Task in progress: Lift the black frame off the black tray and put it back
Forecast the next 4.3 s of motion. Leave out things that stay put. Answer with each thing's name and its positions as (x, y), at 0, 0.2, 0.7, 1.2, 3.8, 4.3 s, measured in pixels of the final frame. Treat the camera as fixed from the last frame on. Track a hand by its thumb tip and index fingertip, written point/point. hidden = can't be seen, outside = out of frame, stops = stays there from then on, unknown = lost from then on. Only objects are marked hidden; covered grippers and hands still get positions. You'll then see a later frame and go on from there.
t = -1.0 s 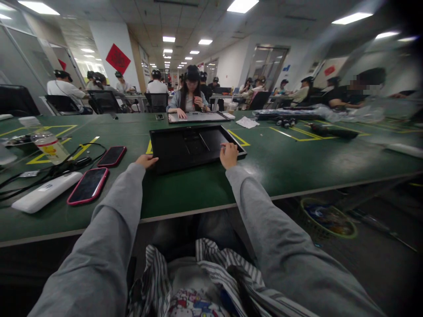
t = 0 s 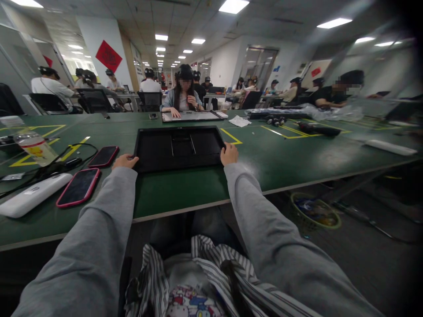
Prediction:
black rectangular frame: (180, 147) (178, 148) (176, 147) (177, 117) (177, 147) (178, 147)
left hand: (138, 158)/(133, 157) (137, 158)/(132, 157) (132, 157)/(128, 157) (124, 144)/(116, 138) (134, 157)/(128, 155) (134, 159)/(130, 157)
right hand: (224, 149)/(225, 143) (225, 152)/(227, 146) (224, 151)/(223, 145) (235, 141)/(238, 128) (222, 149)/(223, 142) (224, 152)/(224, 145)

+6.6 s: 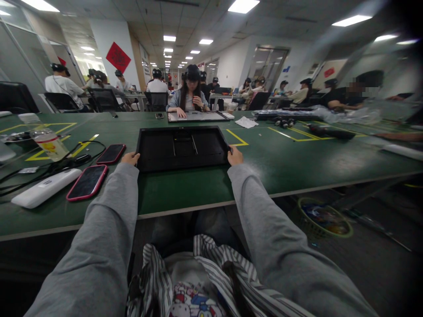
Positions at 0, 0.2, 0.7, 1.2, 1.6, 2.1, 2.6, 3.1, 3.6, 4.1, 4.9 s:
black plastic tray: (183, 147) (183, 147) (183, 147) (183, 148) (183, 147) (183, 147) (195, 149) (196, 148) (194, 148) (182, 148) (183, 148)
black rectangular frame: (183, 146) (183, 146) (183, 146) (183, 147) (183, 146) (183, 146) (195, 148) (195, 148) (194, 147) (182, 147) (182, 132)
right hand: (230, 152)/(230, 146) (230, 153)/(230, 146) (231, 153)/(231, 146) (230, 154)/(230, 147) (230, 153)/(230, 146) (231, 153)/(231, 147) (231, 152)/(233, 146) (230, 152)/(231, 148) (231, 153)/(231, 149) (229, 153)/(229, 147) (235, 145)/(238, 134)

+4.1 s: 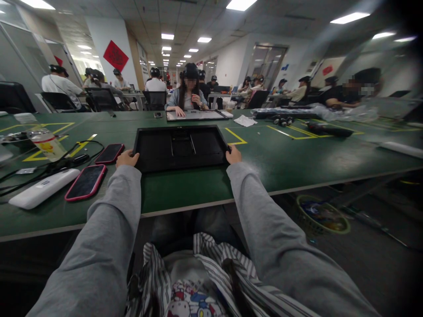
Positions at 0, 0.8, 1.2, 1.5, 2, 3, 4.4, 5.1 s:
black rectangular frame: (180, 146) (181, 131) (180, 120) (183, 121) (183, 121) (183, 120) (178, 125) (181, 125)
left hand: (138, 154)/(131, 150) (132, 146)/(124, 138) (128, 144)/(116, 134) (134, 145)/(123, 133) (134, 143)/(124, 132) (131, 144)/(117, 134) (130, 141)/(119, 137) (132, 143)/(121, 138)
right hand: (227, 152)/(228, 146) (234, 144)/(236, 132) (243, 140)/(251, 128) (246, 141)/(254, 128) (239, 142)/(245, 129) unknown

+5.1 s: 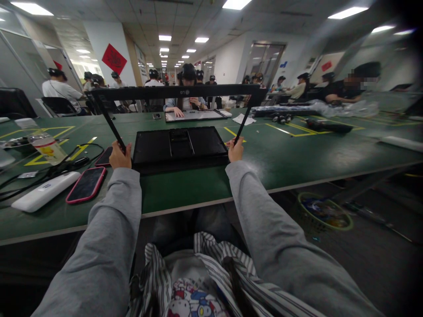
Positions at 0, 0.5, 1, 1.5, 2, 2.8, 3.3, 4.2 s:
black rectangular frame: (179, 126) (179, 130) (179, 138) (179, 144) stops
left hand: (131, 145)/(120, 140) (135, 149)/(129, 145) (135, 150)/(131, 149) (137, 155)/(133, 156) stops
right hand: (232, 141)/(233, 137) (231, 143)/(232, 140) (229, 145)/(234, 137) (228, 149)/(229, 142) (227, 151)/(227, 144) stops

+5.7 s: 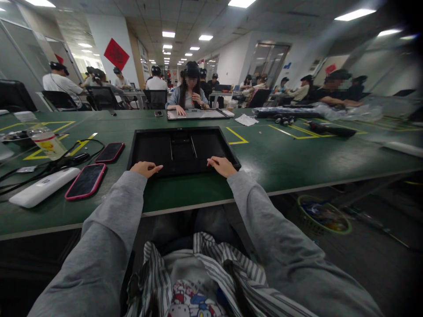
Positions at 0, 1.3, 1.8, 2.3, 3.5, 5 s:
black plastic tray: (182, 151) (181, 133) (182, 140) stops
black rectangular frame: (182, 150) (181, 131) (182, 139) stops
left hand: (162, 167)/(155, 174) (167, 152)/(163, 150) (161, 147)/(157, 156) (141, 152)/(138, 151) (142, 149)/(141, 149) (141, 152)/(137, 149)
right hand: (208, 160)/(209, 166) (199, 149)/(199, 146) (204, 145)/(205, 154) (228, 147)/(228, 140) (228, 145)/(227, 138) (227, 145)/(225, 137)

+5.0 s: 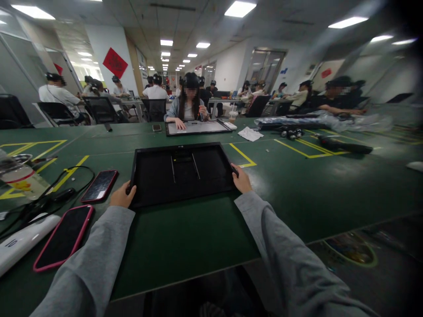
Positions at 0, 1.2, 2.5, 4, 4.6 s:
right hand: (234, 173)/(232, 163) (237, 182)/(234, 171) stops

